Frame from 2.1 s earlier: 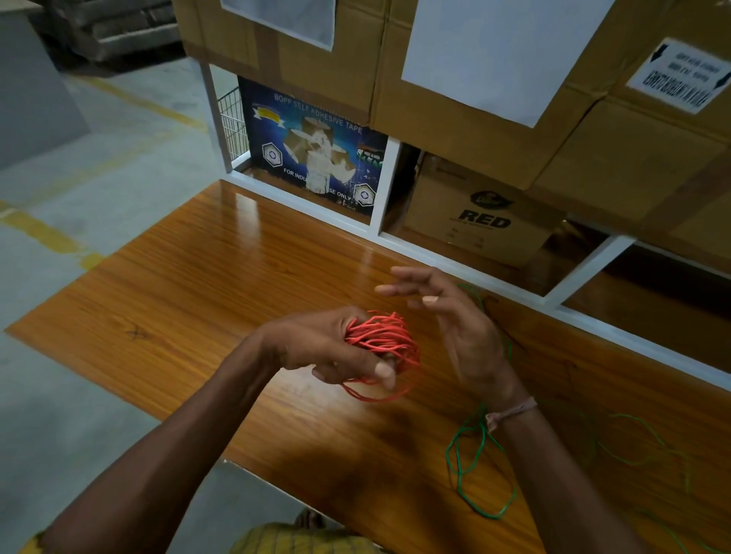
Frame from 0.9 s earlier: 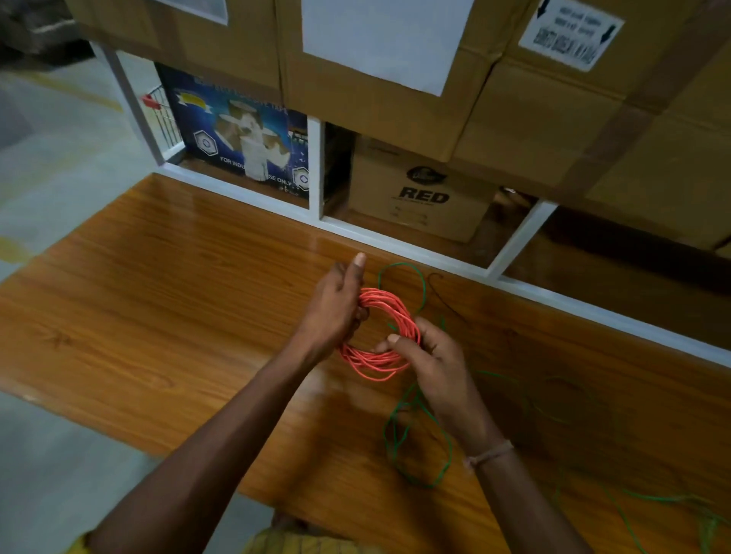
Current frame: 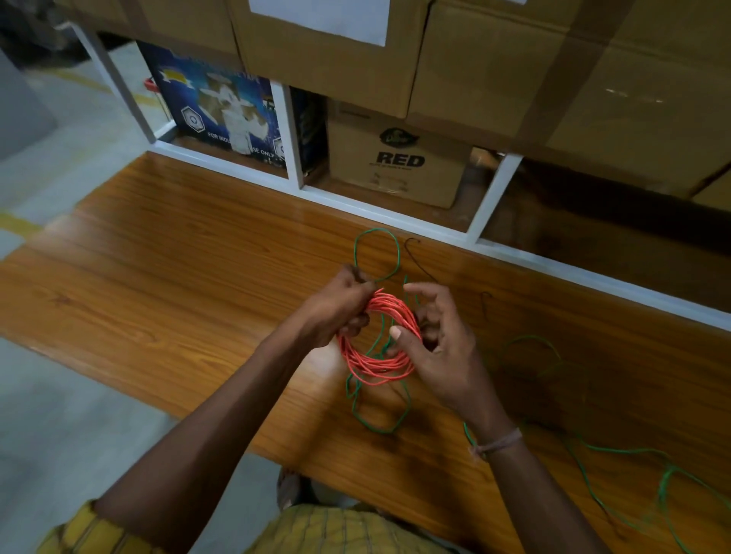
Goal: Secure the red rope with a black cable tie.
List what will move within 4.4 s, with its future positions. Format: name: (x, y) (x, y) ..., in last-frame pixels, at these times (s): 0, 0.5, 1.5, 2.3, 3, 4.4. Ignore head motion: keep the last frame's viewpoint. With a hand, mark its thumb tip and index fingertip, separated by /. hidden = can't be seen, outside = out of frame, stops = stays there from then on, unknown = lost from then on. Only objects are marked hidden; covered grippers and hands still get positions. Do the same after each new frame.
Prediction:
red rope: (380, 336) (378, 342) (356, 296) (328, 290) (347, 289) (353, 297)
black cable tie: (418, 263) (418, 263) (418, 263) (414, 261) (359, 259) (380, 239)
left hand: (371, 285)/(368, 284) (368, 283)/(370, 276) (342, 260)/(343, 269) (317, 250)/(319, 257) (337, 247)/(339, 253) (346, 249)/(356, 255)
right hand: (395, 328)/(406, 289) (402, 337)/(386, 293) (366, 280)/(368, 257) (424, 275)/(426, 276) (395, 241)/(389, 239) (374, 246)/(388, 226)

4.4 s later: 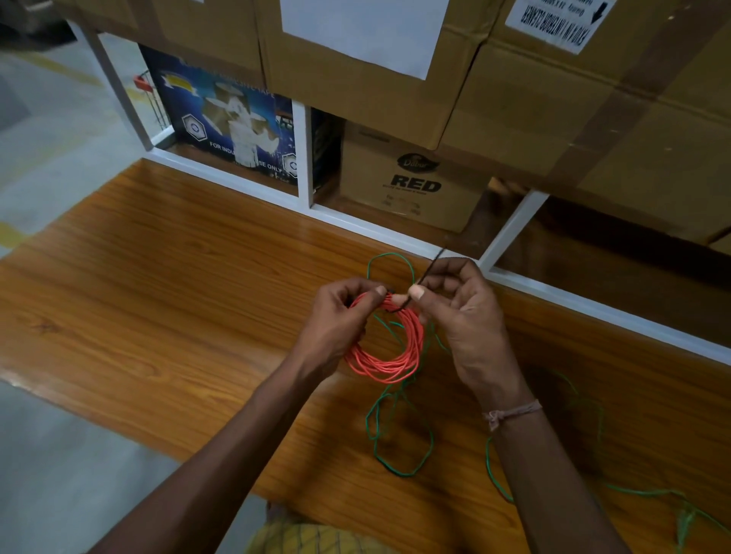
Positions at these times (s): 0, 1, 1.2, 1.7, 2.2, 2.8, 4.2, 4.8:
red rope: (386, 339) (387, 373) (384, 380) (383, 388) (385, 386) (388, 378) (392, 371) (389, 380)
black cable tie: (418, 281) (413, 304) (402, 314) (399, 326) (401, 325) (406, 319) (419, 317) (420, 347)
left hand: (379, 289)/(388, 295) (385, 317)/(388, 317) (381, 320)/(387, 321) (384, 324)/(390, 326) (385, 322)/(391, 323) (390, 316)/(395, 316) (401, 315)/(408, 308) (405, 327)/(417, 321)
right hand: (414, 290)/(429, 270) (420, 325)/(426, 311) (419, 337)/(417, 328) (415, 346)/(411, 345) (416, 343)/(412, 342) (425, 335)/(419, 333) (434, 338)/(435, 326) (440, 311)/(438, 295)

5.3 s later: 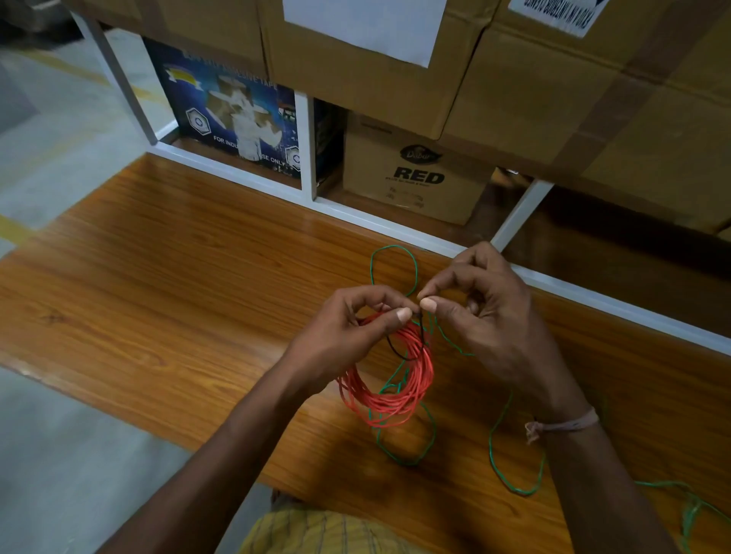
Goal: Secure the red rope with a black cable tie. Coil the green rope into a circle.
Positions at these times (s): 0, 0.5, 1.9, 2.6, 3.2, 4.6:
red rope: (387, 370) (385, 377) (390, 383) (442, 305) (461, 280) (461, 284)
black cable tie: (420, 328) (413, 340) (411, 289) (428, 252) (467, 239) (465, 242)
green rope: (403, 433) (403, 433) (403, 433) (403, 433) (403, 433) (395, 386)
left hand: (401, 315)/(411, 313) (409, 321)/(409, 325) (396, 333)/(406, 334) (431, 269)/(431, 271) (420, 289)/(427, 280) (345, 312)/(346, 307)
right hand: (426, 302)/(426, 297) (421, 303)/(423, 301) (412, 289)/(410, 294) (452, 298)/(444, 299) (481, 268)/(491, 268) (398, 365)/(394, 358)

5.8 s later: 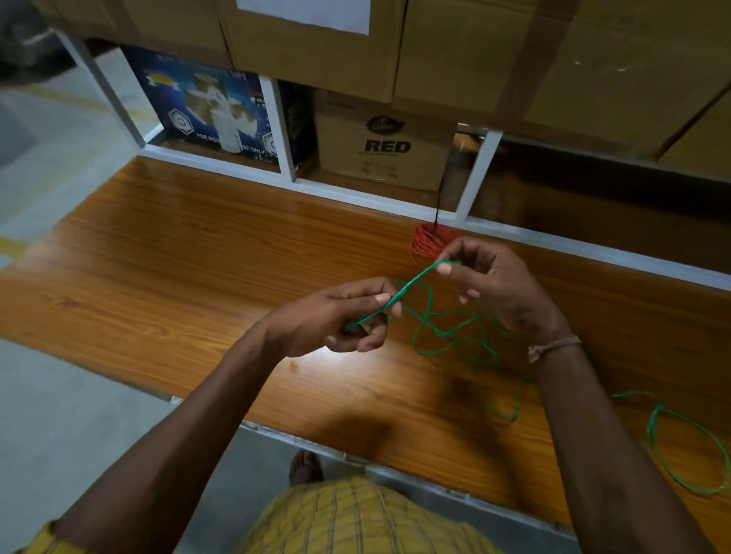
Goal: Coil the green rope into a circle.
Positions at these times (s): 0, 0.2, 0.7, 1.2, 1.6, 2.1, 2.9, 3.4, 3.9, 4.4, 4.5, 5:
green rope: (425, 308) (430, 306) (328, 283) (296, 287) (282, 269) (268, 245) (291, 271) (272, 243) (270, 230) (280, 246) (289, 264) (302, 298)
left hand: (385, 294)/(398, 312) (380, 300)/(402, 312) (307, 205)/(328, 215) (319, 255)/(314, 261) (299, 274)/(305, 286) (282, 219)/(308, 207) (308, 273)/(326, 279) (273, 223)/(312, 226) (291, 205)/(305, 195) (314, 266)/(314, 251) (316, 280)/(321, 274) (302, 302)/(321, 318)
right hand: (437, 269)/(441, 272) (433, 267)/(432, 279) (370, 307)/(366, 328) (331, 301)/(338, 306) (375, 231)/(365, 237) (307, 302)/(313, 320) (362, 268)/(359, 269) (334, 293)/(346, 299) (295, 359)/(300, 348) (343, 339)/(347, 321) (346, 333)/(355, 313) (376, 255)/(350, 285)

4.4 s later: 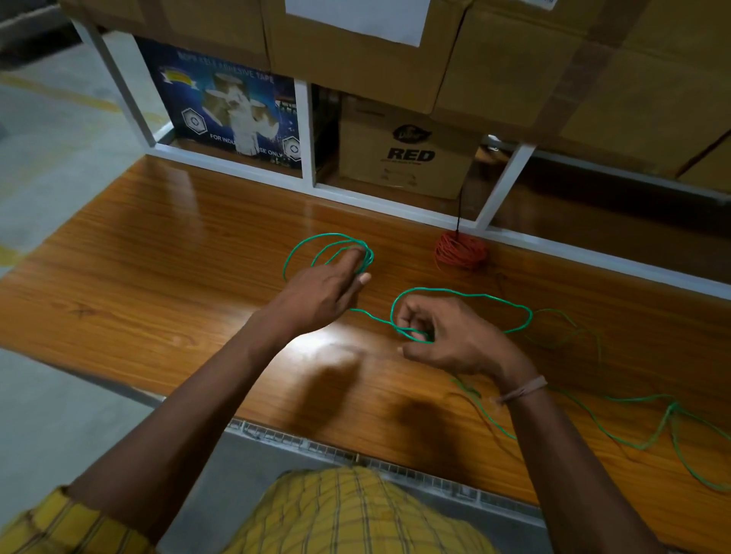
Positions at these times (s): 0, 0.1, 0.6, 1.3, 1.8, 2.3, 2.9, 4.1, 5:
green rope: (354, 257) (360, 275) (380, 311) (335, 270) (283, 271) (328, 273) (366, 280) (366, 287) (351, 265)
left hand: (367, 275)/(362, 260) (369, 289)/(370, 283) (365, 313)/(380, 328) (314, 258)/(311, 262) (268, 258)/(260, 268) (310, 252)/(308, 258) (363, 259)/(366, 269) (365, 276)/(381, 297) (357, 262)/(378, 266)
right hand: (400, 349)/(405, 331) (400, 343)/(409, 323) (433, 266)/(400, 295) (434, 277)/(401, 294) (499, 311)/(499, 294) (486, 301)/(462, 298) (407, 288)/(399, 265) (421, 256)/(420, 267) (380, 326)/(389, 333)

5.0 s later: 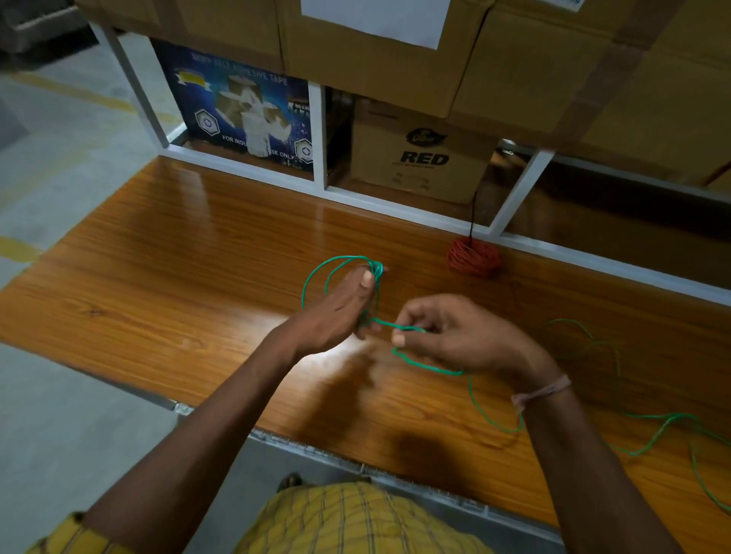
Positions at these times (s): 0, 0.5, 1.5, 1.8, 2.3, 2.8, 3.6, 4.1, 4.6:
green rope: (363, 274) (375, 324) (335, 260) (362, 305) (380, 299) (347, 266) (387, 288) (387, 301) (406, 355)
left hand: (369, 271)/(390, 275) (381, 321)/(379, 341) (366, 263)/(359, 244) (375, 302)/(384, 326) (338, 245)/(426, 297) (350, 240)/(373, 244) (320, 234)/(429, 277) (401, 300)/(414, 307) (401, 306)/(435, 362)
right hand: (393, 338)/(401, 345) (456, 301)/(455, 305) (383, 400)/(374, 379) (456, 324)/(448, 333) (407, 308)/(398, 320) (366, 386)/(364, 395) (394, 340)/(376, 353) (419, 405)/(410, 397) (459, 313)/(451, 317)

